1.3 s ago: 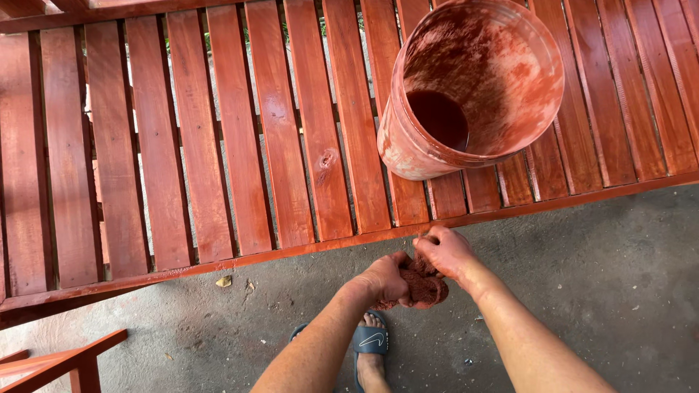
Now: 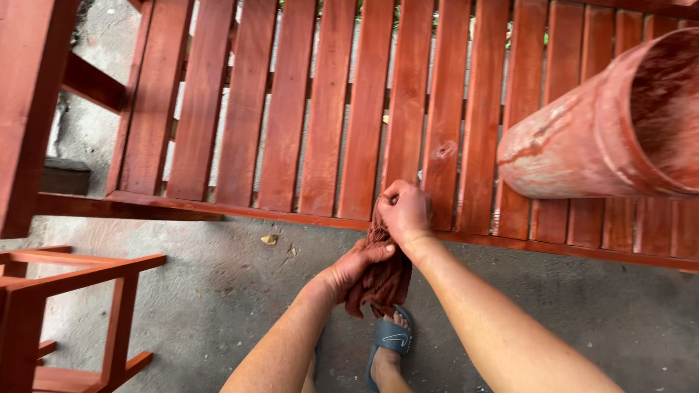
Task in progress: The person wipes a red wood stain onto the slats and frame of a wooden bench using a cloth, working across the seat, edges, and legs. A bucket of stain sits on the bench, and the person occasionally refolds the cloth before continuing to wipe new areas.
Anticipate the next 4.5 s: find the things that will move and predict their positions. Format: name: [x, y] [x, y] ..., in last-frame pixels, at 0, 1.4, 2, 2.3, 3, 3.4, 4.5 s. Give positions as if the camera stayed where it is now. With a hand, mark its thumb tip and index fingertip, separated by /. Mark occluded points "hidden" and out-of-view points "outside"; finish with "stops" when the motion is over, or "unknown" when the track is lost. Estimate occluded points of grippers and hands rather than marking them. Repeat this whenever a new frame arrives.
red-stained cloth: [381, 279] [317, 274] [321, 284] [320, 279] [311, 283] [315, 277] [279, 273]
left hand: [391, 249]/[393, 243] [340, 256]/[341, 230] [344, 273]/[347, 257] [349, 261]/[348, 234] [336, 281]/[341, 254] [331, 279]/[339, 243] [283, 276]/[307, 242]
right hand: [384, 200]/[386, 200] [345, 208]/[351, 203] [361, 227]/[360, 223] [349, 212]/[349, 202] [358, 226]/[363, 222] [358, 219]/[356, 209] [324, 225]/[333, 234]

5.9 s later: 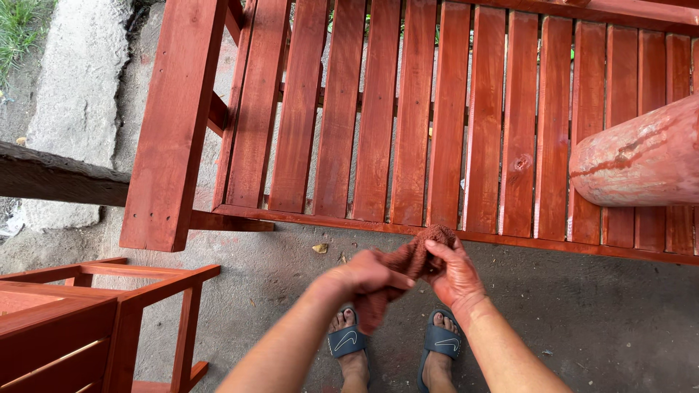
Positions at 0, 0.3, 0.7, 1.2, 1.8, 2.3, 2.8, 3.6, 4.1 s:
red-stained cloth: [402, 267] [424, 286] [408, 294] [411, 279] [410, 270] [422, 268] [413, 274] [405, 274] [417, 282]
left hand: [410, 284]/[392, 270] [444, 276]/[439, 269] [431, 281]/[420, 265] [429, 281]/[414, 260] [426, 264]/[417, 244] [401, 280]/[398, 252] [423, 278]/[416, 255] [411, 285]/[411, 263] [402, 301]/[401, 286]
right hand: [428, 240]/[431, 228] [431, 232]/[446, 216] [425, 243]/[426, 223] [429, 233]/[445, 222] [430, 212]/[437, 205] [450, 242]/[441, 229] [425, 212]/[432, 210] [431, 234]/[431, 230] [454, 235]/[460, 239]

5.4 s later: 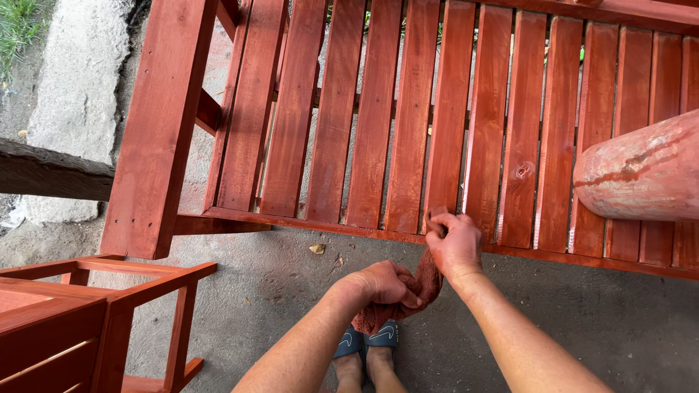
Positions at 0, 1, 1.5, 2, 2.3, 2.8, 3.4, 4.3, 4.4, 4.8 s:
red-stained cloth: [410, 295] [389, 287] [364, 286] [351, 288] [332, 282] [324, 288] [325, 284] [279, 272] [272, 272] [261, 275]
left hand: [418, 307]/[409, 282] [400, 293]/[400, 278] [374, 289]/[371, 274] [367, 286]/[371, 272] [346, 281]/[348, 271] [330, 289]/[336, 278] [333, 286]/[340, 273] [293, 270]/[301, 265] [286, 268]/[292, 261] [277, 268]/[274, 256]
right hand: [431, 234]/[431, 221] [417, 234]/[416, 230] [383, 242]/[383, 211] [371, 227]/[371, 214] [349, 228]/[354, 194] [351, 245]/[352, 215] [359, 233]/[356, 216] [275, 212]/[275, 196] [269, 215]/[270, 201] [259, 224]/[266, 212]

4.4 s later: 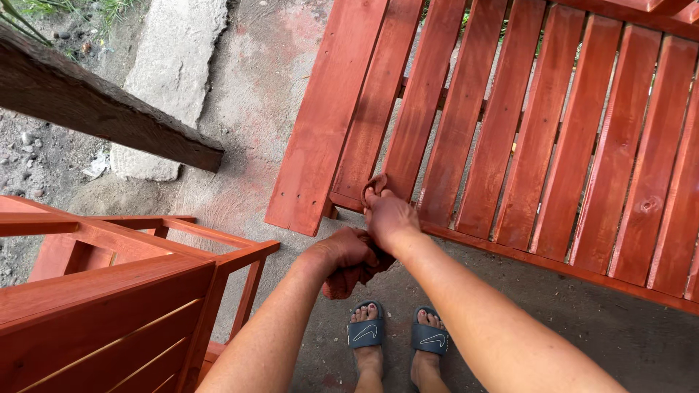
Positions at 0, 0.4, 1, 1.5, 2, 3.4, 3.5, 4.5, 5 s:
red-stained cloth: [362, 265] [346, 266] [329, 248] [329, 260] [370, 213] [395, 28] [406, 1] outside [358, 125]
left hand: [375, 264]/[379, 257] [361, 261]/[354, 248] [332, 257]/[338, 246] [329, 259]/[343, 261] [368, 266]/[356, 247] [333, 181]/[306, 134] [337, 186]/[311, 146] [336, 179]/[313, 132] [316, 147]/[285, 98]
right hand: [368, 209]/[367, 195] [355, 216]/[361, 205] [343, 197]/[339, 192] [337, 211]/[341, 203] [396, 176]/[400, 164] [394, 6]/outside outside outside [356, 101]/[362, 88]

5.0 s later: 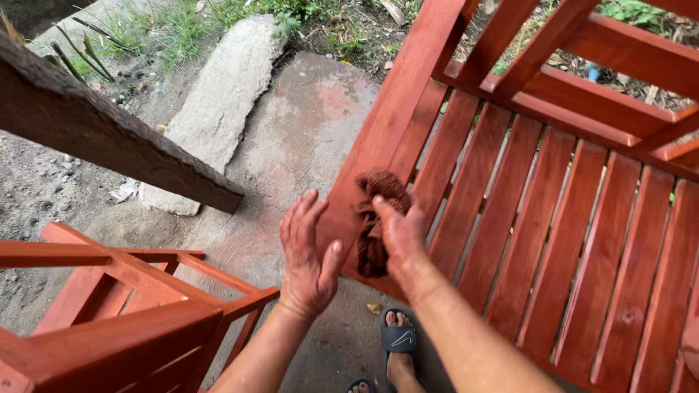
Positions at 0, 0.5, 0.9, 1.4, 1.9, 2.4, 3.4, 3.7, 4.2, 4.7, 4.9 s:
red-stained cloth: [376, 216] [359, 324] [440, 300] [529, 277] [553, 266] [569, 271] [531, 248] [511, 261] [550, 165] [527, 227] [509, 285]
left hand: [341, 242]/[322, 199] [339, 237]/[314, 200] [436, 296]/[440, 256] [519, 224]/[516, 215] [537, 244]/[541, 243] [564, 205]/[571, 222] [545, 267]/[516, 226] [521, 302]/[522, 253] [555, 182]/[559, 156] [512, 251]/[541, 230] [497, 315]/[525, 291]
right hand: [377, 198]/[382, 186] [354, 304]/[359, 287] [449, 313]/[448, 267] [549, 298]/[530, 254] [578, 258]/[563, 244] [619, 253]/[564, 248] [599, 246]/[580, 244] [582, 251]/[576, 247] [611, 259]/[602, 256] [603, 258]/[595, 254] [612, 267]/[603, 262]

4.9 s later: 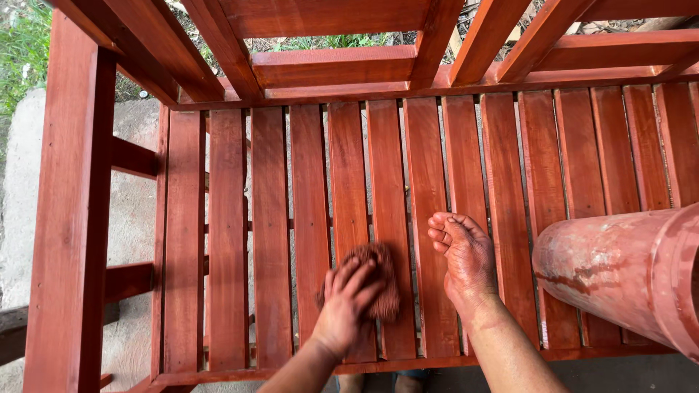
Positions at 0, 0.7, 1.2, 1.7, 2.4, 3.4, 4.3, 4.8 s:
red-stained cloth: [369, 282] [423, 183] [423, 133] [422, 320] [372, 138] [321, 179] [311, 292] [302, 358]
left hand: [369, 319]/[383, 281] [410, 203]/[434, 169] [439, 170]/[435, 134] [416, 353]/[447, 330] [388, 166]/[384, 133] [306, 184]/[328, 160] [306, 313]/[324, 291] [290, 358]/[314, 332]
right hand: [449, 218]/[441, 216] [501, 212]/[494, 210] [519, 225]/[513, 221] [502, 233]/[493, 229] [483, 218]/[476, 216] [447, 216]/[439, 215] [376, 220]/[368, 221] [317, 173]/[304, 181]

